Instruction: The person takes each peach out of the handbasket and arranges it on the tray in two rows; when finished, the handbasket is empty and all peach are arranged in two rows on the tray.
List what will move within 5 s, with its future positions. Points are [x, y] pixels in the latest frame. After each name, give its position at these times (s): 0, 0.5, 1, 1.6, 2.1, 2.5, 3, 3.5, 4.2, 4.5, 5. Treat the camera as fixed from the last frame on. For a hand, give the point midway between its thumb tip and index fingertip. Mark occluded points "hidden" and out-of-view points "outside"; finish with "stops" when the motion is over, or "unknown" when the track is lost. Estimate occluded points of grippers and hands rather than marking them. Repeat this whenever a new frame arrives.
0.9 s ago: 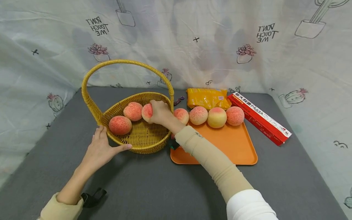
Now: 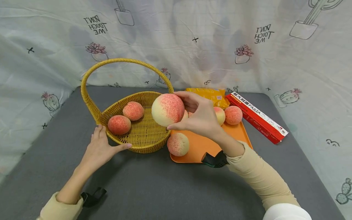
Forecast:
pink and yellow peach: [168, 110] [194, 120] [203, 130] [202, 139] [200, 141] [199, 140] stops
pink and yellow speckled peach: [133, 111] [133, 111] [133, 111] [133, 111] [133, 111] [133, 111] [133, 111] [133, 111] [134, 112] [135, 112] [131, 103]
right hand: [168, 111] [194, 121] [204, 131] [203, 140] [198, 140] [197, 140] [196, 127] [142, 112] [127, 107] [130, 108] [128, 101]

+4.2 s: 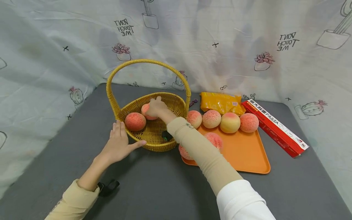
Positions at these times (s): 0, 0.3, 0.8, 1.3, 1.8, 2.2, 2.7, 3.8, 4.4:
pink and yellow speckled peach: [151, 111] [152, 112] [150, 102] [157, 104] [200, 122] [227, 131] [239, 140] [235, 150] [235, 142]
right hand: [145, 106] [148, 107] [147, 100] [158, 100] [200, 120] [227, 129] [239, 138] [234, 148] [228, 138]

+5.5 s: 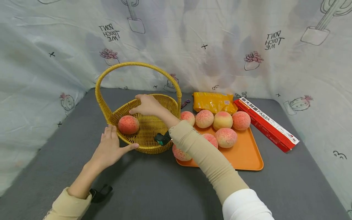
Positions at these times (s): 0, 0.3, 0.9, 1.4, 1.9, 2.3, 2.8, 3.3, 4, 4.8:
reddish pink peach: [129, 125] [129, 125] [127, 124] [125, 106] [129, 108] [152, 110] [183, 112] [182, 115] [186, 116] [190, 123]
right hand: [130, 105] [124, 111] [125, 121] [125, 103] [135, 102] [155, 106] [185, 104] [185, 107] [188, 108] [192, 116]

